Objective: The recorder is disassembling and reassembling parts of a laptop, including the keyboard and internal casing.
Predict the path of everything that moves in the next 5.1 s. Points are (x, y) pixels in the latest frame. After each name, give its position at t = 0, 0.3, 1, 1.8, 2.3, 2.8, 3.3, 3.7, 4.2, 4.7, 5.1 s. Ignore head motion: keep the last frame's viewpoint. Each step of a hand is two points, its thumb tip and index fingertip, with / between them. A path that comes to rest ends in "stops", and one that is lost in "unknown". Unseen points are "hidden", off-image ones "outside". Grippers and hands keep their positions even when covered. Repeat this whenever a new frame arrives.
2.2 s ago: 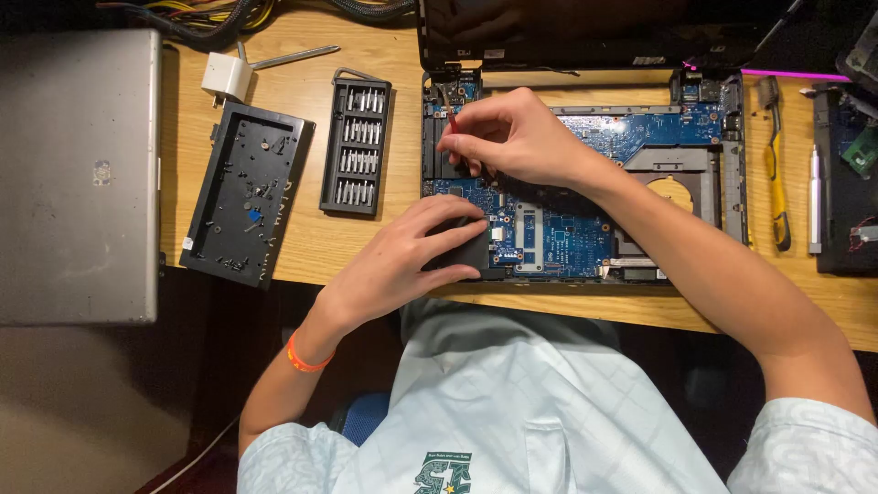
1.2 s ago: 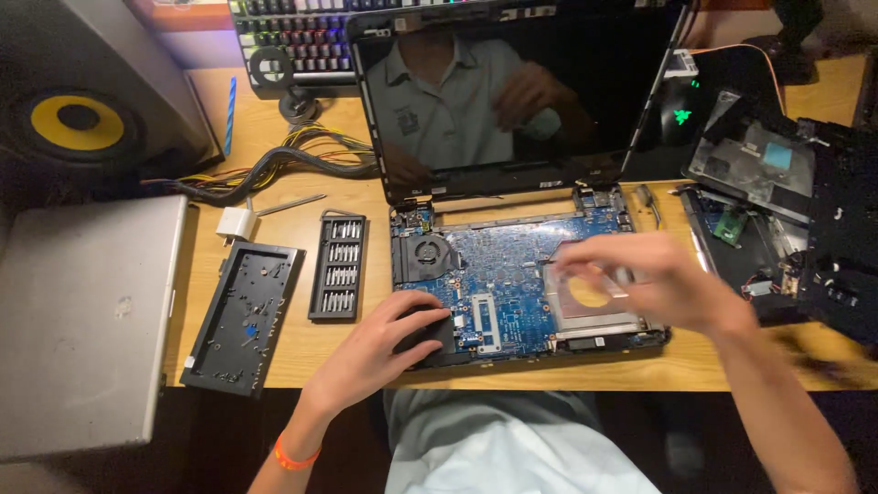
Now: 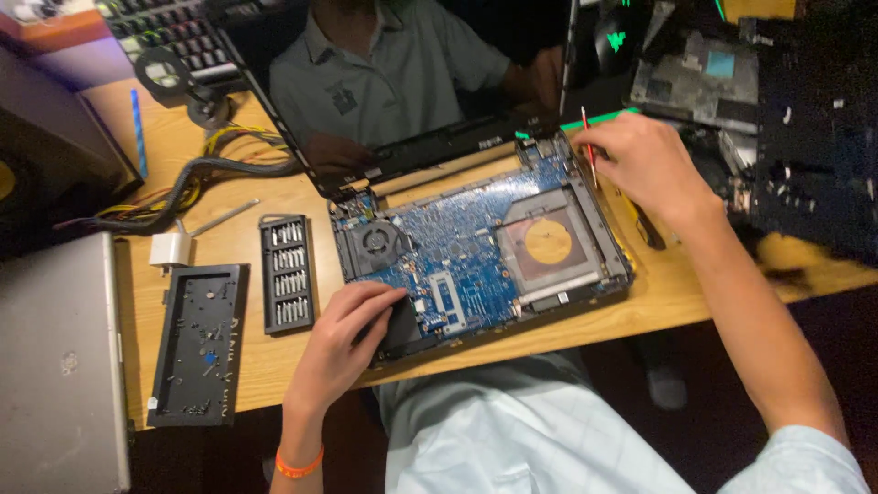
small red precision screwdriver: (590, 148) (595, 160) (595, 157) (494, 190) (493, 215) (490, 221) (487, 215) (482, 239) (492, 249) (486, 236) (489, 235)
left hand: (388, 317)/(397, 292) (393, 325)/(403, 300) (393, 328)/(404, 304) (450, 246)/(447, 218) (462, 253)/(461, 231) (461, 259)/(463, 238) (440, 233)/(447, 224) (435, 228)/(447, 232) (440, 230)/(440, 222) (434, 227)/(442, 229) (437, 236)/(435, 227)
right hand: (587, 159)/(578, 140) (595, 171)/(586, 154) (594, 173)/(586, 153) (491, 217)/(479, 197) (482, 234)/(471, 214) (480, 237)/(469, 218) (505, 221)/(478, 226) (500, 254)/(471, 252) (483, 259)/(475, 248) (488, 234)/(470, 230) (491, 237)/(485, 224)

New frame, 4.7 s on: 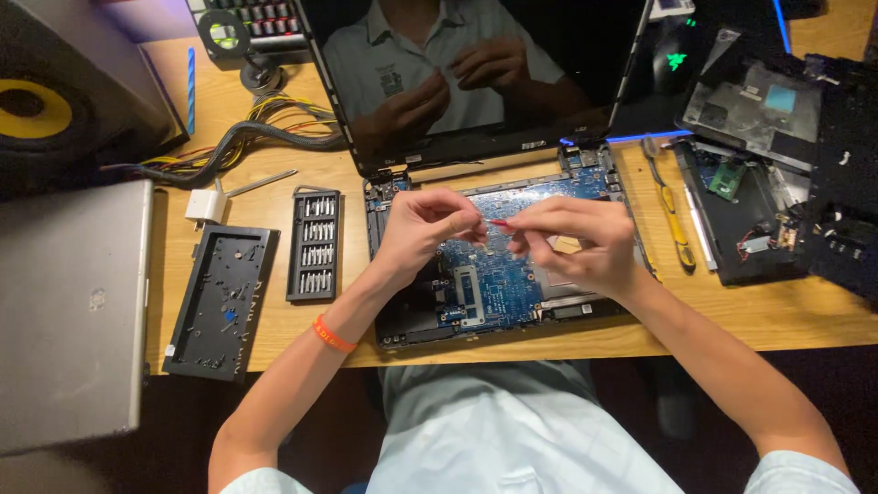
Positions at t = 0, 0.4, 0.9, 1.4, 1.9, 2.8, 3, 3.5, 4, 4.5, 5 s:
small red precision screwdriver: (524, 228) (526, 228) (533, 222) (533, 222) (534, 224) (537, 230) (538, 224) (538, 226) (534, 226) (532, 224) (463, 268)
left hand: (470, 214)/(476, 217) (472, 223)/(472, 214) (485, 231)/(482, 216) (486, 231)/(482, 215) (488, 234)/(482, 220) (491, 240)/(488, 228) (492, 242)/(488, 228) (497, 243)/(495, 228) (464, 231)/(480, 210) (373, 246)/(389, 230) (352, 341)/(363, 314)
right hand: (526, 227)/(510, 219) (528, 230)/(524, 216) (532, 222)/(527, 216) (535, 221)/(528, 213) (533, 224)/(527, 219) (528, 239)/(513, 229) (526, 235)/(511, 226) (526, 229)/(510, 226) (525, 231)/(511, 226) (524, 233)/(509, 228) (457, 283)/(445, 278)

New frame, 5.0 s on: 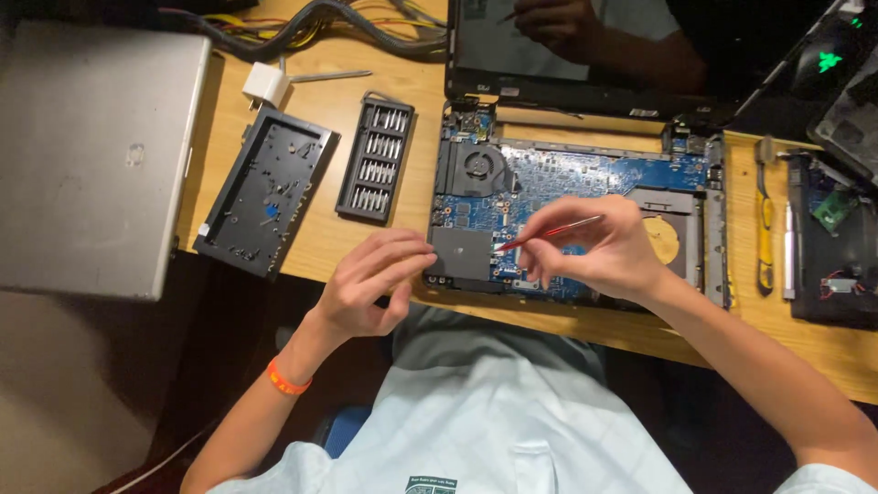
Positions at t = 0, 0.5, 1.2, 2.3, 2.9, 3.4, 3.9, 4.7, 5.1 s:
small red precision screwdriver: (546, 235) (477, 256) (460, 263) hidden (457, 271) (448, 274) (447, 271) (448, 264) (457, 242)
left hand: (407, 279)/(427, 255) (409, 283)/(425, 267) (415, 287)/(429, 271) (447, 281)/(434, 260) (443, 275)/(445, 261) (404, 247)/(430, 240) (410, 247)/(430, 246) (408, 250)/(426, 254) (405, 240)/(425, 245)
right hand: (534, 249)/(522, 240) (470, 266)/(461, 266) (449, 274)/(450, 267) (440, 290)/(453, 278) (460, 287)/(447, 277) (456, 287)/(444, 279) (456, 285)/(444, 277) (459, 278)/(448, 274) (466, 256)/(453, 253)

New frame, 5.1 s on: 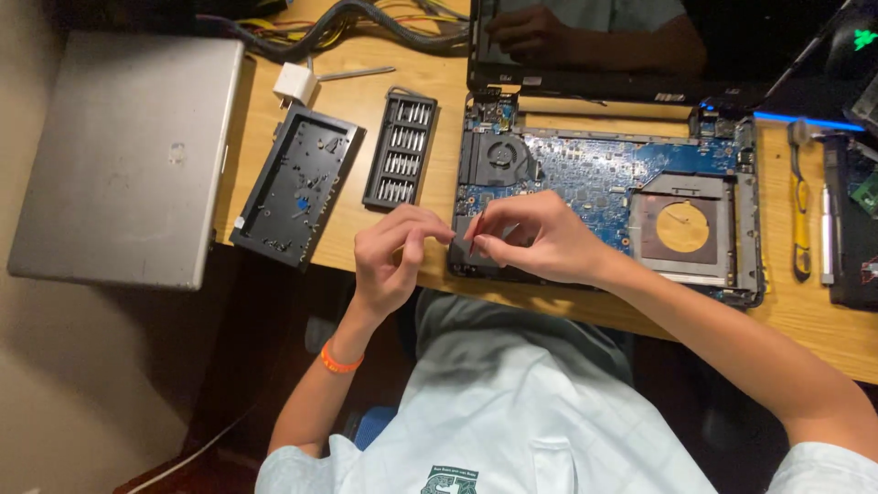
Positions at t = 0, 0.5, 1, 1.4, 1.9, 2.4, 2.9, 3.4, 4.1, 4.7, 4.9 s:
small red precision screwdriver: (475, 231) (475, 241) (471, 242) (471, 245) (468, 245) (467, 250) (467, 250) (468, 251) (466, 256) (465, 248) (460, 242)
left hand: (422, 228)/(443, 233) (423, 224)/(441, 227) (427, 228)/(442, 232) (429, 230)/(444, 234) (436, 233)/(449, 228) (474, 257)/(461, 240) (466, 255)/(465, 241) (470, 255)/(459, 242) (469, 272)/(460, 246) (463, 262)/(459, 258) (432, 256)/(449, 242)
right hand: (483, 244)/(471, 241) (479, 254)/(469, 250) (478, 256)/(468, 252) (478, 257)/(468, 253) (474, 260)/(464, 252) (473, 269)/(469, 256) (471, 272)/(462, 261) (471, 273)/(475, 258) (466, 269)/(476, 255) (465, 272)/(468, 257) (449, 269)/(473, 241)

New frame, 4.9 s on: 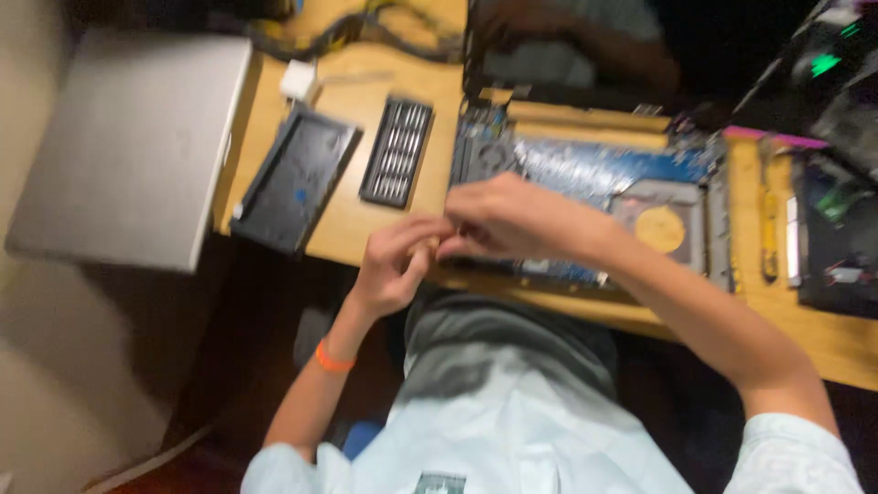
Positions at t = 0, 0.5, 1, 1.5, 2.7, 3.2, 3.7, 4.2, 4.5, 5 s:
small red precision screwdriver: (454, 231) (450, 240) (446, 244) (446, 232) (766, 144) (749, 125) (601, 176) (596, 179) (591, 176) (594, 168)
left hand: (427, 245)/(443, 233) (452, 256)/(453, 241) (453, 249)/(443, 236) (441, 250)/(439, 239) (438, 246)/(448, 252) (482, 196)/(482, 185) (562, 185)/(566, 165) (547, 191)/(563, 170) (546, 178)/(556, 156) (543, 160)/(546, 146)
right hand: (444, 255)/(467, 230) (453, 261)/(430, 231) (448, 258)/(461, 234) (444, 251)/(457, 233) (745, 158)/(749, 151) (734, 147)/(744, 143) (572, 183)/(565, 176) (571, 181)/(562, 175) (576, 183)/(558, 166) (593, 173)/(572, 162)

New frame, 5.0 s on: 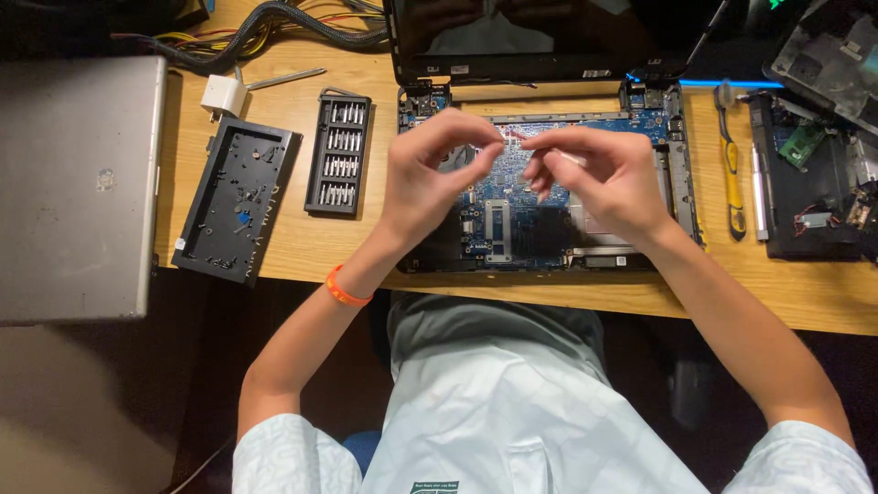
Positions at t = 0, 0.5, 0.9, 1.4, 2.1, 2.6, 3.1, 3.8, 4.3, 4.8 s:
small red precision screwdriver: (551, 155) (535, 183) (541, 184) (547, 184) (542, 185) (560, 186) (513, 221) (509, 226) (502, 236) (494, 237)
left hand: (496, 155)/(497, 139) (483, 150)/(492, 150) (487, 162)/(496, 156) (492, 169)/(499, 155) (490, 166)/(505, 156) (468, 132)/(495, 144) (487, 242)/(514, 202) (484, 220)/(509, 200) (463, 271)/(461, 214) (474, 248)/(475, 208)
right hand: (550, 162)/(528, 152) (540, 186)/(528, 172) (548, 187)/(537, 173) (549, 190)/(543, 173) (543, 190)/(536, 169) (554, 185)/(543, 175) (507, 231)/(506, 228) (502, 234)/(503, 230) (493, 247)/(504, 239) (484, 244)/(510, 242)

